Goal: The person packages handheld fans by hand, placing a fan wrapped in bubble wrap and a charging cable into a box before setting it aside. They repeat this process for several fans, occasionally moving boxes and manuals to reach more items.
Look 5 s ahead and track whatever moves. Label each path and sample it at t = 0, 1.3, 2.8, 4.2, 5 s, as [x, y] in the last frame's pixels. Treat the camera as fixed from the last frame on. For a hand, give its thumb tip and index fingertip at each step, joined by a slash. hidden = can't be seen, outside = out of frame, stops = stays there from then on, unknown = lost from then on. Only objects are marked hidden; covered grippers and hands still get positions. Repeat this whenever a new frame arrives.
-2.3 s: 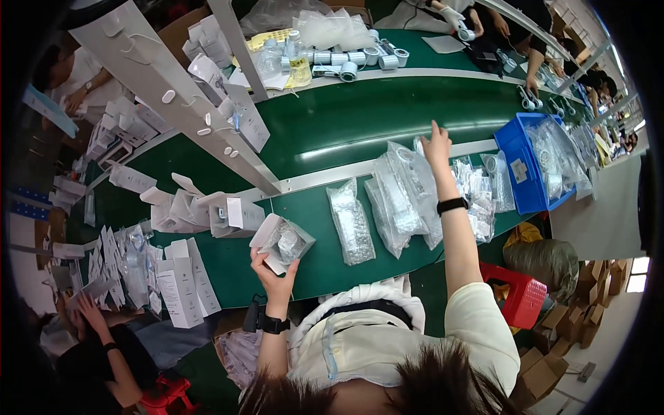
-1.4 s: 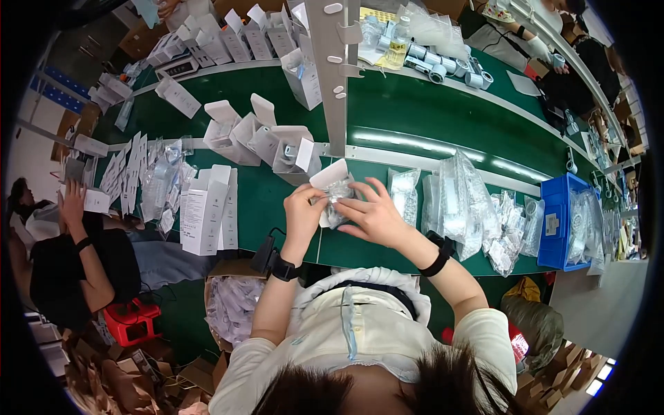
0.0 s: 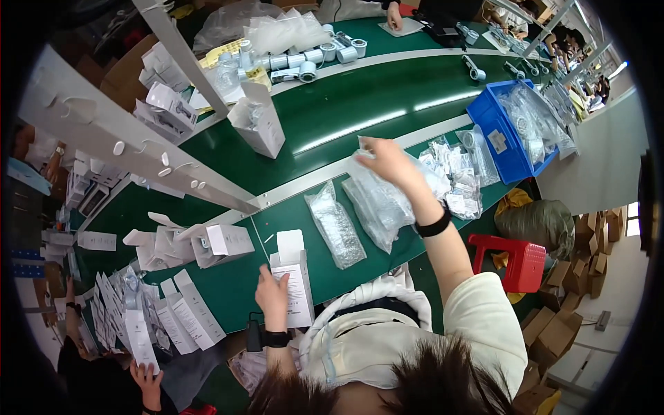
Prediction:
white fan box: [293, 280] [295, 232] [296, 253] [302, 107] [200, 162]
white fan box: hidden [173, 333] [173, 333] [185, 320] [299, 302]
bubble-wrapped fan: [384, 185] [435, 174] [290, 267] [283, 113] [230, 155]
bubble-wrapped fan: hidden hidden [415, 125] [415, 125] [400, 114]
bagged charging cable: hidden hidden [407, 192] [293, 108] hidden
left hand: [292, 280]/[263, 262] [313, 258]/[278, 252] [290, 271]/[282, 273] [213, 341]/[171, 331] [303, 308]/[284, 285]
right hand: [361, 157]/[366, 138] [450, 151]/[477, 124] [415, 192]/[427, 175] [285, 135]/[323, 83] [396, 112]/[412, 93]

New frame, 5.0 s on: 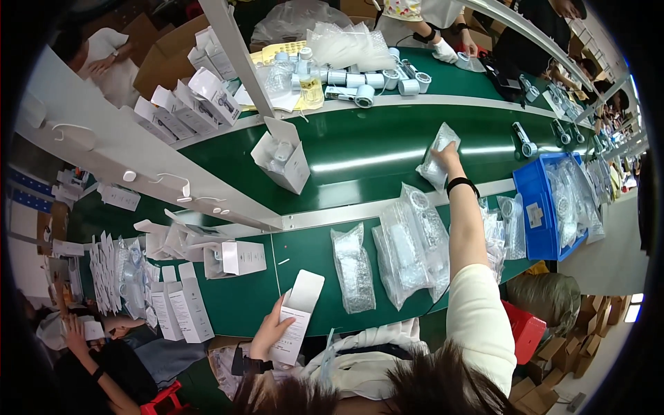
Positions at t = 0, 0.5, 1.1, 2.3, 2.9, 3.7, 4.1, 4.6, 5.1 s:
white fan box: [296, 316] [318, 256] [285, 258] [307, 265] [341, 267] [211, 167] stops
white fan box: [168, 309] [168, 309] [168, 309] [168, 309] [168, 309] [243, 326] [337, 268] [293, 277] [311, 258]
bubble-wrapped fan: [440, 156] [392, 210] [292, 270] [292, 316] [315, 315] [280, 160] [280, 160] [280, 160] hidden
bubble-wrapped fan: hidden hidden [476, 163] [476, 163] [476, 163] [476, 163] [476, 163] [419, 163] [354, 221]
bagged charging cable: hidden hidden hidden [307, 268] [337, 275] hidden hidden hidden hidden
left hand: [296, 321]/[284, 295] [327, 287]/[309, 260] [299, 281]/[266, 270] [300, 271]/[293, 267] [331, 284]/[322, 278] [260, 363]/[207, 327] [339, 307]/[301, 259] [309, 306]/[283, 279] [328, 276]/[291, 257]
right hand: [436, 152]/[455, 137] [406, 193]/[420, 163] [397, 231]/[400, 216] [329, 284]/[317, 283] [349, 288]/[340, 254] [327, 170]/[359, 140] [367, 247]/[351, 222] [422, 168]/[425, 147] [364, 217]/[398, 164]

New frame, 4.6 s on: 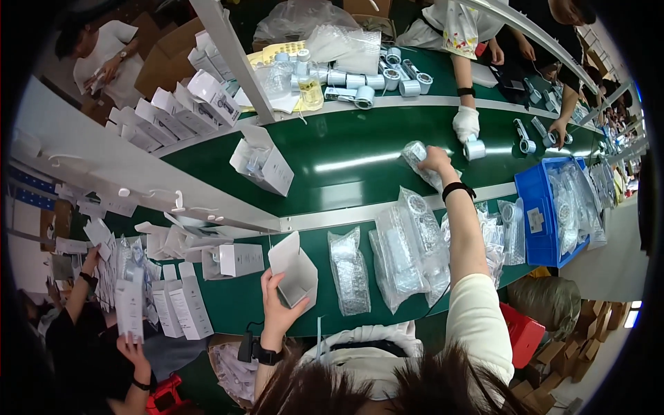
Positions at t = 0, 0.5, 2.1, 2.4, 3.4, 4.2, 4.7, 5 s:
white fan box: [294, 272] [311, 258] [298, 281] [302, 283] hidden [180, 188] stops
white fan box: [232, 260] [232, 260] [232, 260] [232, 260] [232, 260] [342, 217] [369, 121] [253, 156]
white fan box: [159, 242] [159, 242] [159, 242] [159, 242] [191, 233] [186, 195] [199, 172] [182, 183]
bubble-wrapped fan: [423, 164] [350, 228] [294, 295] [297, 299] hidden [175, 178] stops
bagged charging cable: [456, 231] [456, 231] [296, 297] [301, 295] hidden hidden hidden hidden
left hand: [309, 300]/[285, 273] [329, 272]/[294, 252] [300, 273]/[293, 271] [303, 270]/[298, 269] [218, 242]/[193, 228] [213, 207]/[196, 201] [224, 178]/[208, 174] [209, 194]/[193, 191]
right hand: [426, 169]/[431, 148] [364, 217]/[400, 167] [331, 293]/[314, 290] [334, 295]/[312, 271] [366, 175]/[388, 141] [381, 221]/[392, 174] [388, 177]/[389, 151] [282, 262]/[286, 209]

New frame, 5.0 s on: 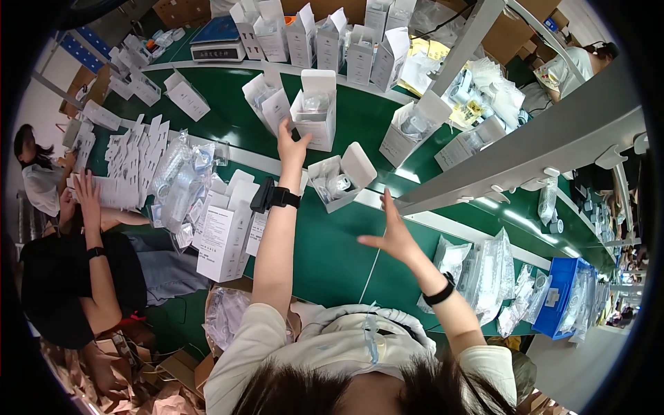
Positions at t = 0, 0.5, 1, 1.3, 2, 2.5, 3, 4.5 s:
white fan box: [340, 178] [412, 246] [497, 176] [404, 137] stops
white fan box: [314, 111] [223, 99] stops
white fan box: [264, 239] [264, 239] [279, 199] [310, 231] [406, 244] [410, 236] [409, 231] [391, 263]
bubble-wrapped fan: [446, 268] [446, 268] [446, 268] [446, 268] [423, 256] [476, 284] [418, 251] [392, 263]
left hand: [312, 135]/[295, 123] [242, 225]/[216, 202] [283, 221]/[273, 186] [298, 254]/[281, 215] [385, 263]/[388, 226] [395, 257]/[386, 232] [387, 257]/[377, 232] [372, 257]/[371, 251]
right hand: [362, 238]/[391, 191] [409, 250]/[438, 213] [467, 163]/[490, 166] [425, 198]/[448, 189] [405, 261]/[436, 235] [479, 292]/[471, 256] [389, 240]/[392, 232] [391, 288]/[387, 278]

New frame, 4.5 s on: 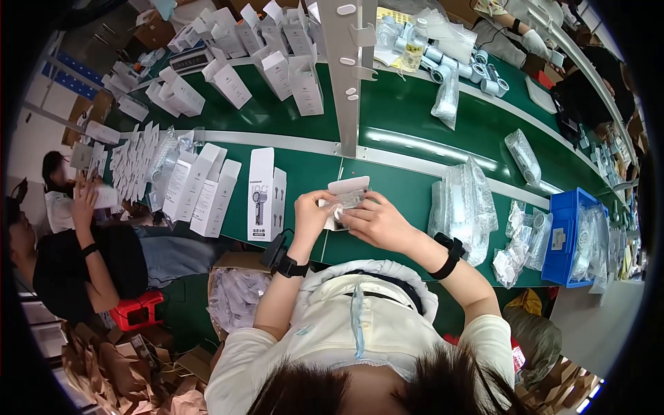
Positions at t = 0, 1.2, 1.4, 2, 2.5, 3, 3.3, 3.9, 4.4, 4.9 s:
white fan box: [345, 202] [355, 206] [374, 171] [249, 70] stops
white fan box: [265, 195] [265, 195] [265, 195] [318, 206] [373, 154] [354, 181] [366, 170] [369, 170] [351, 178] [379, 174]
bubble-wrapped fan: [348, 202] [366, 208] [387, 179] [381, 95] hidden hidden hidden hidden hidden hidden
bubble-wrapped fan: [446, 99] [446, 99] [446, 99] [446, 99] [446, 99] [398, 116] [436, 159] [386, 185] [343, 184] [371, 180]
bubble-wrapped fan: [523, 158] [523, 158] [523, 158] [523, 158] [523, 158] [523, 158] [523, 158] [523, 158] [436, 120] [497, 199]
bagged charging cable: [345, 202] [368, 211] [388, 184] hidden hidden hidden hidden hidden hidden hidden
left hand: [335, 205]/[334, 200] [362, 208]/[358, 202] [330, 191]/[312, 171] [322, 244]/[297, 198] [364, 221]/[340, 175] [357, 223]/[334, 192] [371, 206]/[345, 179] [373, 210]/[344, 187] [344, 219]/[315, 188] [352, 210]/[344, 179]
right hand: [354, 230]/[344, 218] [378, 232]/[385, 192] [381, 202]/[409, 159] [368, 179]/[372, 150] [417, 140]/[411, 111] [399, 125]/[397, 108] [439, 172]/[440, 148] [358, 187]/[356, 179] [429, 145]/[433, 123] [482, 202]/[495, 183]

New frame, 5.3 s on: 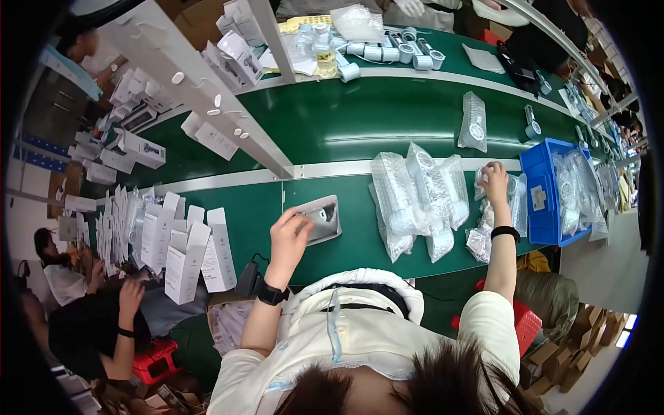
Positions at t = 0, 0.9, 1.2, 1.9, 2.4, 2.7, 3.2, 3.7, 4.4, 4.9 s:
white fan box: [316, 220] [318, 223] [313, 222] [314, 96] [294, 109] stops
white fan box: [217, 254] [217, 254] [227, 249] [300, 234] [306, 227] [318, 213] [320, 214] [320, 186] [313, 212] [319, 217]
bubble-wrapped fan: [320, 217] [310, 229] [308, 227] [314, 92] [295, 106] [295, 106] [295, 106] hidden hidden hidden
bubble-wrapped fan: [473, 121] [473, 121] [473, 121] [473, 121] [427, 130] [420, 113] [319, 183] [353, 193] [314, 220] [314, 234]
bagged charging cable: [485, 182] [342, 215] [347, 219] hidden hidden hidden hidden hidden hidden hidden
bagged charging cable: hidden hidden hidden hidden hidden hidden hidden hidden [488, 220] [357, 224]
left hand: [311, 227]/[307, 222] [299, 220]/[287, 210] [247, 269]/[220, 261] [299, 234]/[278, 215] [313, 242]/[292, 210] [330, 238]/[313, 211] [339, 227]/[307, 210] [336, 216]/[308, 207] [318, 226]/[310, 215] [317, 222]/[309, 221]
right hand: [480, 182]/[481, 168] [348, 248]/[344, 219] [353, 236]/[360, 185] [345, 126]/[363, 95] [425, 128]/[444, 109] [432, 108]/[436, 95] [343, 188]/[371, 155] [332, 205]/[328, 180] [482, 232]/[489, 220] [354, 212]/[342, 213]

